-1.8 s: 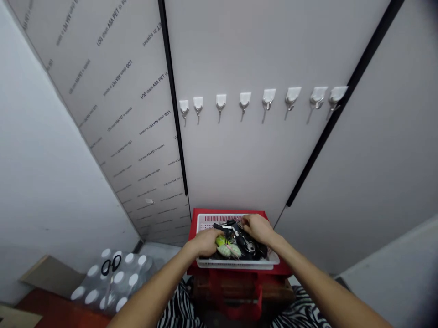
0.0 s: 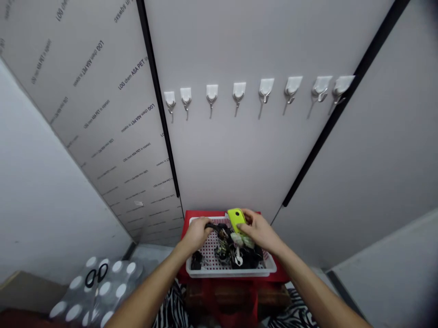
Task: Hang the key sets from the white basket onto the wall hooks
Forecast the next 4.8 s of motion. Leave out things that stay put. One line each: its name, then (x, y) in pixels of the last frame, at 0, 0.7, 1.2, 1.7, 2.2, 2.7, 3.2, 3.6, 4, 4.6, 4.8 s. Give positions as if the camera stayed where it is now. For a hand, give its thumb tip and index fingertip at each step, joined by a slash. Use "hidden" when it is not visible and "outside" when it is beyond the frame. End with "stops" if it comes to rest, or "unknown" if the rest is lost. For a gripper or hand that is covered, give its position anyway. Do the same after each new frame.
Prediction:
black car fob with black and brown strap: (220, 233) (224, 209) (182, 157) (172, 146) (176, 146) (176, 143) stops
neon yellow fob with green bow and strap: (238, 226) (233, 246) (233, 246) (233, 246) (233, 246) (239, 248) (239, 246) (230, 229) (226, 218) (231, 225) (229, 228)
left hand: (212, 230)/(216, 227) (221, 204)/(222, 199) (185, 153)/(192, 159) (172, 135)/(176, 143) (173, 160)/(172, 153) (227, 237)/(230, 231) (228, 256)/(233, 238) (215, 230)/(220, 229) (220, 223)/(223, 216) (220, 223)/(224, 219) (217, 221)/(220, 217)
right hand: (240, 227)/(233, 214) (224, 202)/(221, 202) (178, 132)/(179, 140) (166, 119)/(168, 127) (183, 143)/(182, 148) (241, 231)/(240, 224) (240, 236)/(241, 220) (236, 223)/(238, 215) (236, 211)/(238, 208) (238, 218)/(239, 213) (237, 225)/(236, 216)

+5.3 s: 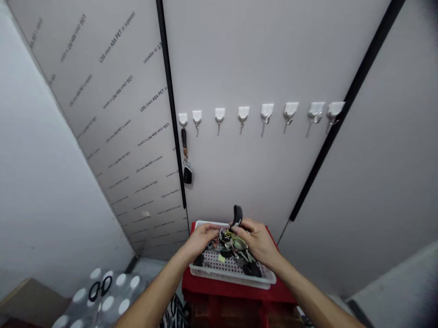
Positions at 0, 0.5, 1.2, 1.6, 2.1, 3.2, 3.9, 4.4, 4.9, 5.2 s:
neon yellow fob with green bow and strap: (235, 232) (211, 208) (199, 180) (196, 176) (198, 177) stops
key bunch with olive charm: hidden (240, 239) (240, 239) (240, 239) (240, 239) (240, 239) (234, 233) (235, 222) (226, 234) (230, 239)
left hand: (221, 230)/(222, 229) (220, 185)/(222, 184) (207, 151)/(204, 155) (206, 150)/(203, 154) (206, 201)/(207, 191) (220, 245)/(221, 232) (223, 239)/(226, 232) (230, 227)/(231, 231) (233, 220)/(230, 225) (233, 223)/(229, 233)
right hand: (233, 227)/(229, 231) (209, 171)/(209, 174) (191, 139)/(195, 142) (189, 134)/(194, 137) (222, 195)/(220, 194) (244, 243)/(239, 239) (238, 228)/(237, 231) (246, 209)/(244, 212) (241, 221)/(238, 213) (231, 229)/(229, 229)

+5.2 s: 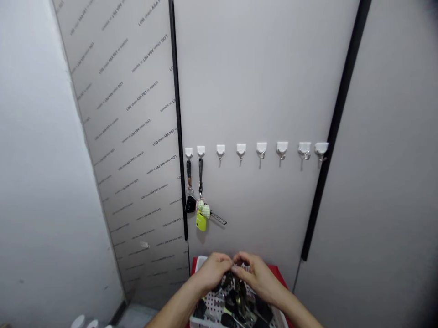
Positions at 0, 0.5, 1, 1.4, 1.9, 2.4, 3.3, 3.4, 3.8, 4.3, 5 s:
key bunch with olive charm: (233, 282) (235, 284) (226, 210) (222, 172) (219, 179) stops
small bunch of black-headed keys: hidden hidden hidden hidden hidden (239, 299) (243, 276) (240, 274) (233, 271) (232, 263) (239, 261)
left hand: (236, 261)/(232, 274) (233, 282)/(234, 273) (223, 195)/(225, 194) (217, 165)/(220, 161) (222, 229)/(226, 226) (232, 302)/(233, 292) (240, 307)/(238, 279) (242, 304)/(242, 289) (232, 263)/(230, 259) (231, 265)/(226, 248) (236, 257)/(237, 249)
right hand: (234, 268)/(232, 269) (234, 268)/(230, 264) (228, 188)/(225, 189) (223, 155)/(220, 155) (240, 224)/(235, 221) (245, 309)/(241, 296) (246, 265)/(248, 272) (244, 262)/(246, 268) (237, 271)/(238, 273) (235, 271)/(237, 275) (238, 250)/(239, 254)

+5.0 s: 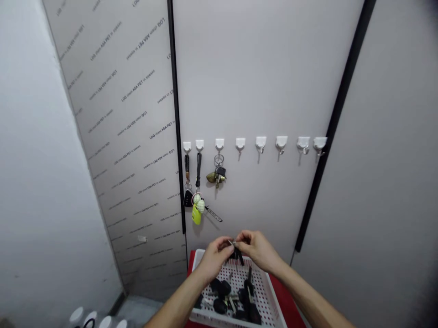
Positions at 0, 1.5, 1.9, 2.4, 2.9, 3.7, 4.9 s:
small bunch of black-headed keys: (236, 252) (240, 160) (241, 166) stops
black-headed keys on large ring: hidden hidden hidden (243, 293) (242, 285) (240, 263) (257, 215)
left hand: (234, 249)/(235, 241) (241, 172)/(240, 161) (235, 198)/(235, 186) (233, 304)/(235, 285) (233, 296)/(234, 293) (246, 274)/(250, 258) (262, 227)/(257, 218)
right hand: (237, 243)/(237, 246) (242, 152)/(239, 153) (251, 172)/(243, 170) (249, 303)/(241, 287) (248, 283)/(242, 279) (246, 258)/(239, 257) (259, 206)/(256, 205)

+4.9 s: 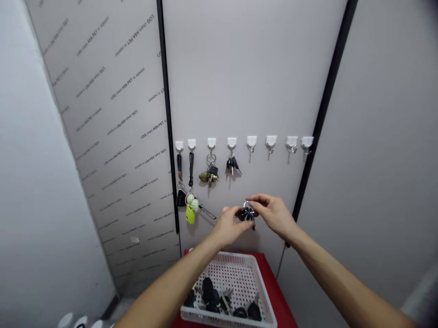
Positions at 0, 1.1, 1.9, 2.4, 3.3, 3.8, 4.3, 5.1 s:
black-headed keys on large ring: (246, 213) (245, 222) (239, 214) (226, 216) (251, 178) (251, 160) (250, 164) (250, 164)
pair of round black keys: (252, 311) (252, 311) (252, 311) (252, 311) (252, 311) (252, 311) (252, 311) (230, 276)
left hand: (251, 224)/(247, 216) (244, 202)/(237, 202) (244, 213)/(238, 217) (230, 205)/(229, 209) (245, 176)/(248, 168) (248, 162)/(252, 157) (223, 271)/(225, 257) (223, 275)/(228, 265)
right hand: (249, 204)/(246, 203) (248, 209)/(244, 210) (240, 200)/(246, 207) (247, 204)/(246, 205) (257, 169)/(258, 173) (255, 153)/(255, 156) (246, 273)/(240, 265) (234, 270)/(233, 272)

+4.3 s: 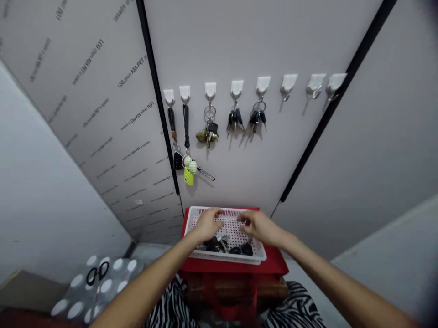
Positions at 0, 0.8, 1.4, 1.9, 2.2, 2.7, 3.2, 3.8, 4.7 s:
pair of round black keys: (244, 250) (229, 227) (234, 213) (245, 197) (264, 174) (289, 116) (283, 119) stops
keys with black oval fob: (212, 244) (212, 244) (212, 244) (212, 244) (212, 244) (212, 244) (212, 244) (216, 234) (242, 202)
left hand: (223, 223)/(225, 212) (223, 227)/(227, 219) (230, 204)/(229, 205) (252, 187)/(247, 189) (275, 158)/(269, 162) (290, 113)/(286, 107) (280, 131)/(279, 120) (208, 238)/(213, 232) (241, 188)/(238, 187)
right hand: (245, 224)/(238, 219) (232, 222)/(232, 224) (237, 211)/(237, 212) (249, 192)/(247, 195) (268, 165)/(263, 165) (298, 93)/(298, 104) (295, 101)/(287, 110) (224, 242)/(219, 233) (233, 202)/(232, 201)

